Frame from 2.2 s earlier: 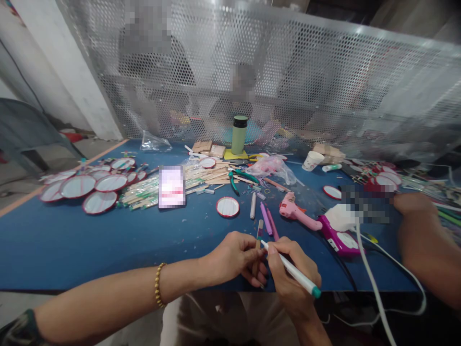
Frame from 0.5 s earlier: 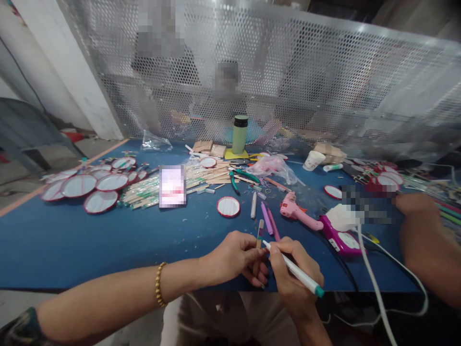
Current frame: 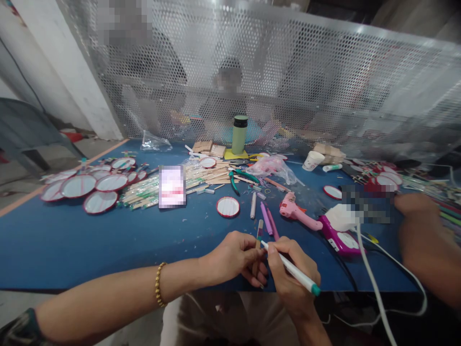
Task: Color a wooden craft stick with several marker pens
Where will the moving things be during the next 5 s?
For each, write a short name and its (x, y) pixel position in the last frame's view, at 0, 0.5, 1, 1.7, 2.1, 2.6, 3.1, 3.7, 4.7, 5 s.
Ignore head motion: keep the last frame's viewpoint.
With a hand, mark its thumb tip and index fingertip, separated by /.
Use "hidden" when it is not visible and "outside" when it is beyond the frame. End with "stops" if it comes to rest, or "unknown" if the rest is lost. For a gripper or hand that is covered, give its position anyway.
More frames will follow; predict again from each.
wooden craft stick: (258, 244) (258, 244) (258, 244) (258, 245) (257, 244) (258, 244) (258, 243) (257, 242) (248, 250) (245, 242)
white marker pen with green end: (290, 267) (291, 267) (293, 267) (290, 269) (289, 268) (290, 268) (291, 267) (290, 266) (296, 250) (286, 250)
left hand: (281, 252)/(262, 266) (280, 252)/(263, 266) (280, 252)/(263, 266) (280, 253)/(262, 266) (279, 253)/(262, 266) (279, 253)/(263, 266) (280, 253)/(262, 266) (279, 251)/(263, 265) (263, 243)/(257, 247) (261, 243)/(253, 242)
right hand: (273, 245)/(267, 253) (272, 245)/(268, 251) (274, 244)/(270, 252) (271, 246)/(266, 253) (271, 245)/(265, 252) (271, 244)/(266, 251) (273, 245)/(267, 252) (272, 245)/(266, 251) (276, 234)/(271, 240) (267, 235)/(264, 239)

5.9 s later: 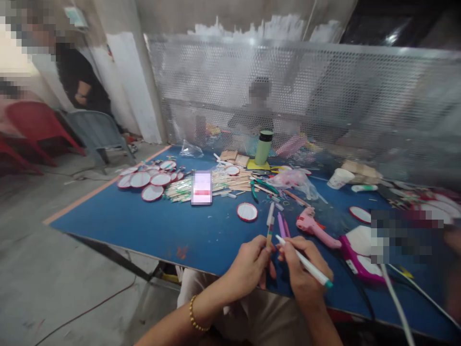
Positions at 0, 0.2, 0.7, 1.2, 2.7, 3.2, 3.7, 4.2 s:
white marker pen with green end: (304, 261) (309, 260) (301, 263) (296, 264) (295, 262) (296, 263) stops
right hand: (288, 242)/(284, 245) (288, 239)/(285, 243) (283, 242)/(278, 248) stops

